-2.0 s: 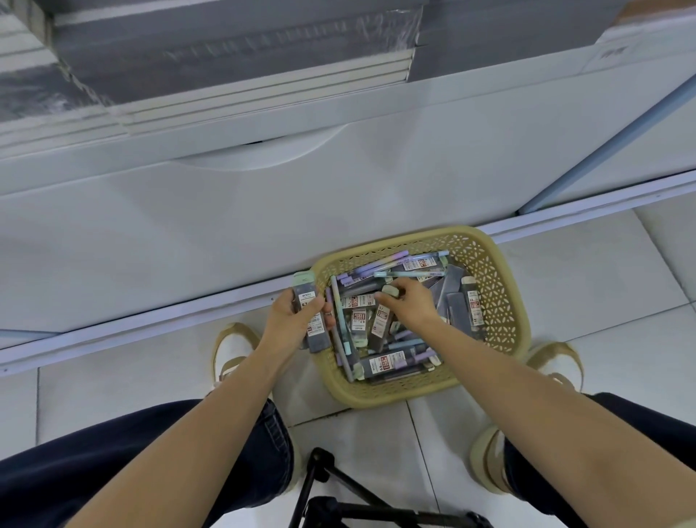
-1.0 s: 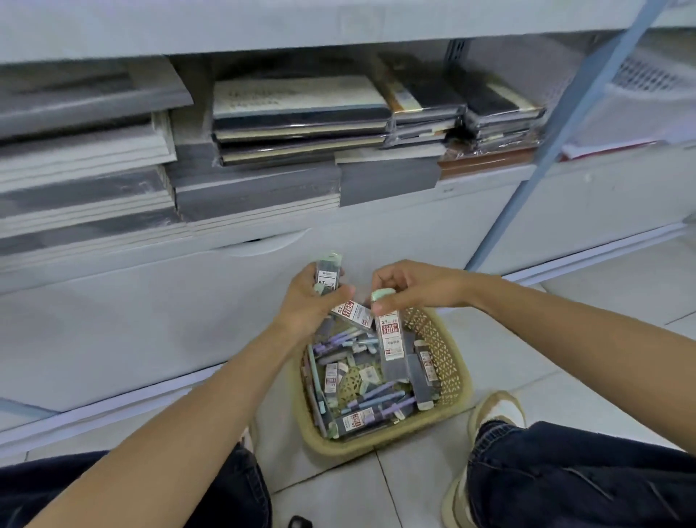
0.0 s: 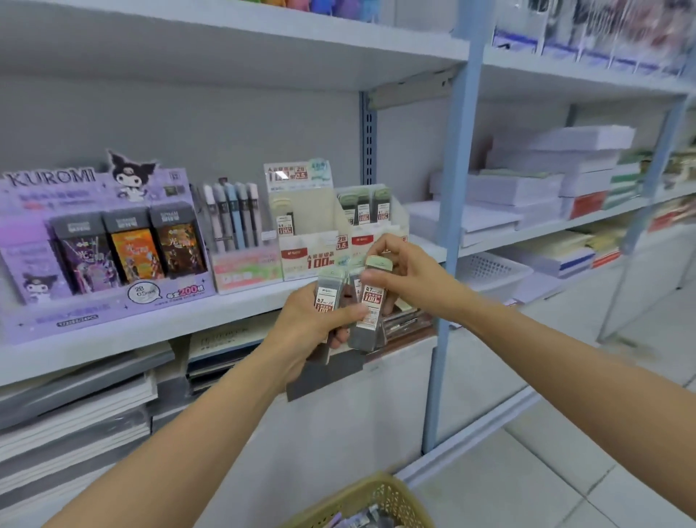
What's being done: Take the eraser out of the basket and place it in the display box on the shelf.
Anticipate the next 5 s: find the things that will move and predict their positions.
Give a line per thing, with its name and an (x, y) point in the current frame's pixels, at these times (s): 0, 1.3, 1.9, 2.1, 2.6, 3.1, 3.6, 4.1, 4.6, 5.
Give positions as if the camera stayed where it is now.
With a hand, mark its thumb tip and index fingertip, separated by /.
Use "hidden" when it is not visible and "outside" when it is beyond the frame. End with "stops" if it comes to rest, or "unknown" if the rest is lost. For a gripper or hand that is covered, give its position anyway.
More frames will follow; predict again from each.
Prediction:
gray refill case with green cap: (326, 307) (298, 223) (329, 225) (348, 215) (361, 192) (350, 210) (348, 222) hidden hidden hidden
gray refill case with green cap: (370, 305) (352, 209) hidden hidden hidden hidden hidden hidden hidden hidden
left hand: (369, 305)/(354, 293) (310, 210)/(312, 198) (346, 220)/(326, 202) (344, 219)/(340, 206) (332, 261)/(333, 226) (330, 262)/(333, 223) (300, 407)/(307, 379) outside outside outside
right hand: (359, 275)/(368, 267) (349, 206)/(348, 180) (328, 202)/(320, 194) (356, 190)/(347, 191) (364, 173)/(362, 169) (345, 204)/(345, 191) (306, 321)/(302, 323) outside outside outside

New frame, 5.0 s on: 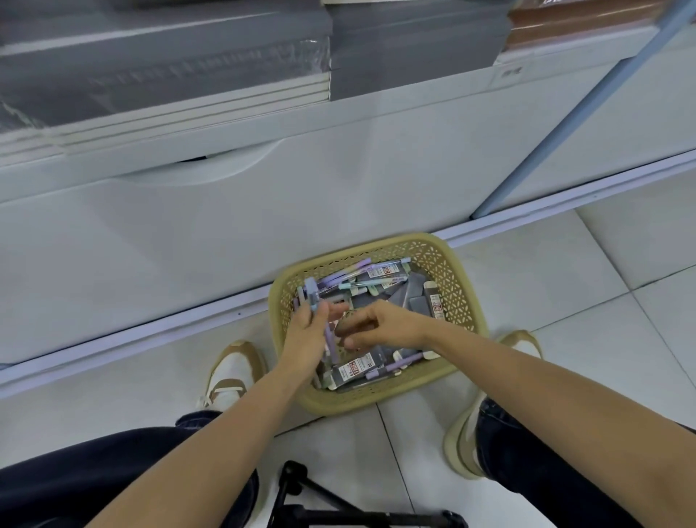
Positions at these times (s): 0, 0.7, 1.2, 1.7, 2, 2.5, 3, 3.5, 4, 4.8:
slim purple pen: (396, 365) (363, 272) (369, 247) (392, 130) hidden hidden hidden hidden hidden hidden
slim mint green pen: (373, 283) (347, 287) (329, 267) (319, 148) hidden hidden hidden hidden hidden hidden
slim purple pen: (328, 335) (286, 300) (303, 278) (304, 167) hidden hidden hidden hidden hidden hidden
slim light blue pen: (315, 305) (278, 301) (295, 278) (285, 167) hidden hidden hidden hidden hidden hidden
left hand: (323, 301)/(340, 309) (300, 299)/(300, 306) (327, 275)/(328, 279) (353, 142)/(342, 221) unknown
right hand: (348, 345)/(341, 339) (355, 287)/(355, 273) (325, 249)/(327, 249) outside/(336, 36) unknown

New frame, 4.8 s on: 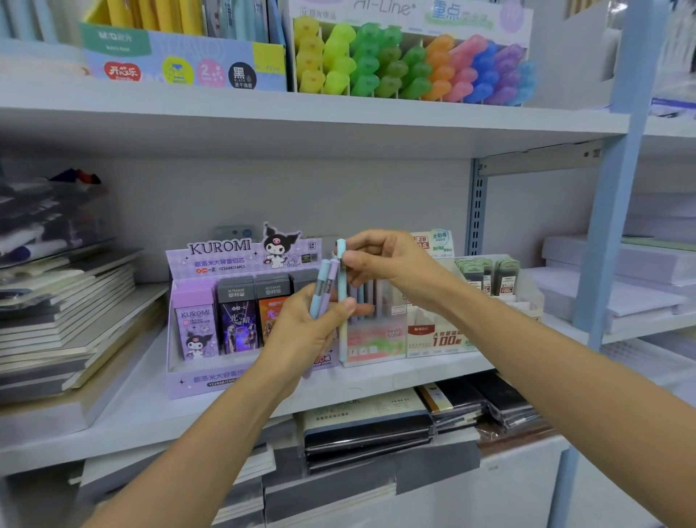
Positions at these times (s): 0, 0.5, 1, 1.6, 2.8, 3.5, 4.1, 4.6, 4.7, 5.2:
slim mint green pen: (343, 297) (383, 260) (366, 282) hidden hidden hidden (363, 287) (363, 287) (363, 287) hidden
slim purple pen: (327, 294) (315, 303) (318, 300) (334, 301) (380, 281) (376, 284) (373, 287) (373, 287) (373, 287) hidden
slim light blue pen: (319, 294) (306, 307) (308, 304) (323, 304) (338, 314) (367, 282) (387, 280) (383, 288) (382, 288) (383, 300)
left hand: (349, 297)/(350, 292) (320, 286)/(331, 294) (322, 290)/(339, 285) (342, 296)/(349, 296) (345, 297)/(349, 301) (363, 295)/(362, 287) (367, 348)/(365, 294) (367, 349)/(365, 293) (368, 349)/(366, 293) outside
right hand: (343, 258)/(333, 252) (389, 220)/(391, 217) (360, 255)/(365, 246) (341, 269)/(340, 268) (381, 257)/(378, 247) (372, 262)/(368, 255) (388, 256)/(389, 250) (379, 270)/(386, 258) (380, 270)/(384, 257) (393, 527)/outside

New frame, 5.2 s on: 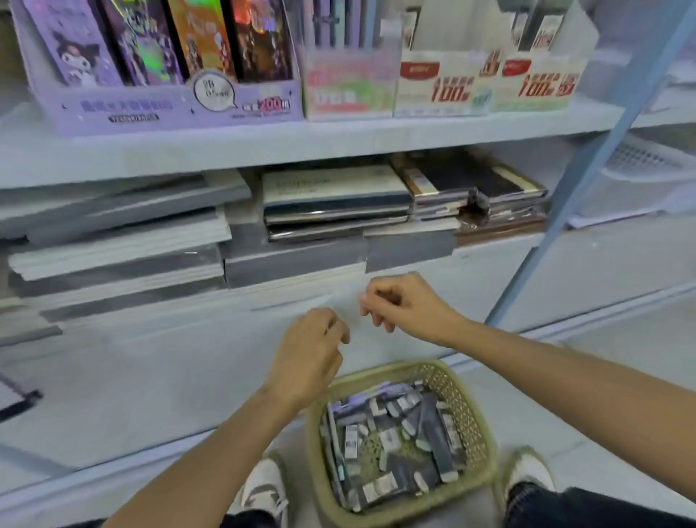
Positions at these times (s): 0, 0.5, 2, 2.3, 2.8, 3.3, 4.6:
gray refill case with white cap: (377, 490) (377, 490) (318, 435) (317, 433) (321, 423) (321, 420) (392, 275)
gray refill case with white cap: hidden hidden (332, 421) (330, 423) (333, 411) (333, 410) (409, 266)
gray refill case with green cap: hidden hidden hidden (378, 427) (353, 432) (352, 433) (432, 261)
gray refill case with green cap: hidden hidden hidden hidden hidden (390, 423) (448, 262)
left hand: (324, 356)/(339, 344) (327, 440)/(321, 408) (331, 414)/(334, 412) (330, 415)/(335, 411) (348, 421)/(341, 414) (349, 422)/(340, 415) (439, 287)/(417, 269)
right hand: (360, 294)/(368, 314) (386, 485)/(390, 456) (384, 479)/(382, 455) (382, 439)/(391, 433) (381, 441)/(378, 431) (390, 420)/(391, 420) (451, 251)/(436, 252)

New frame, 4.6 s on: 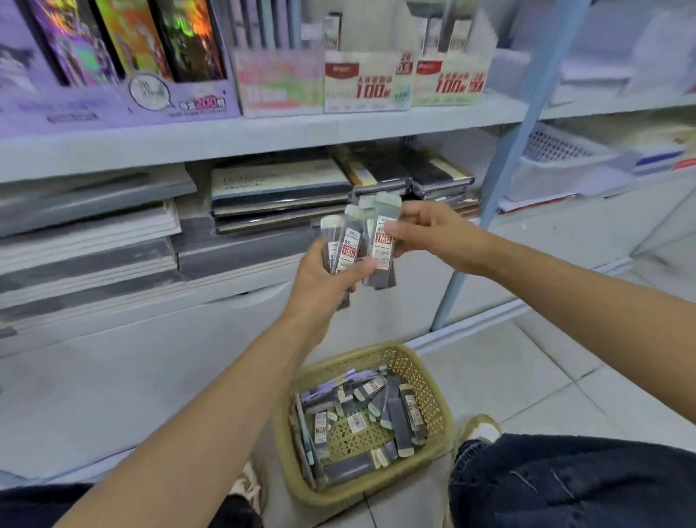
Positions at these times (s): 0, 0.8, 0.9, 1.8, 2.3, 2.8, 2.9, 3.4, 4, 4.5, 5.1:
gray refill case with white cap: (332, 253) (352, 5) (352, 4) (351, 16) (375, 26) (371, 22) (371, 13) outside outside (326, 5) (322, 9)
gray refill case with white cap: (348, 245) outside outside (380, 11) (394, 27) (393, 20) (391, 11) outside outside (333, 7) (328, 23)
gray refill case with green cap: (369, 240) outside outside (438, 31) hidden hidden hidden hidden hidden hidden hidden
gray refill case with green cap: (383, 240) outside outside (458, 28) hidden hidden hidden hidden hidden hidden hidden
left hand: (374, 261)/(356, 248) outside outside (395, 10)/(393, 1) outside outside outside (320, 71)/(336, 12) (326, 96)/(341, 37) (322, 99)/(339, 34) (331, 95)/(346, 15)
right hand: (384, 229)/(373, 231) outside outside (447, 1)/outside outside outside outside outside outside outside outside

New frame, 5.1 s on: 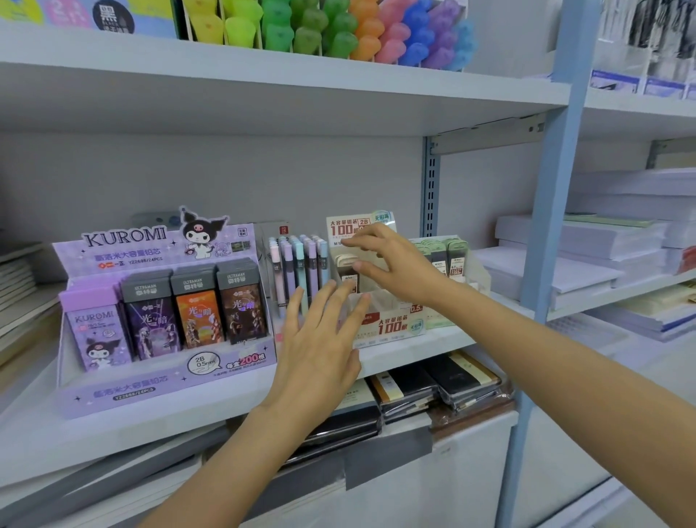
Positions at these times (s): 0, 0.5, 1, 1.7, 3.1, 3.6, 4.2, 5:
left hand: (356, 344)/(365, 288) outside/(367, 515) outside outside outside outside outside outside
right hand: (352, 260)/(342, 240) (370, 469)/(369, 475) outside outside outside outside outside outside

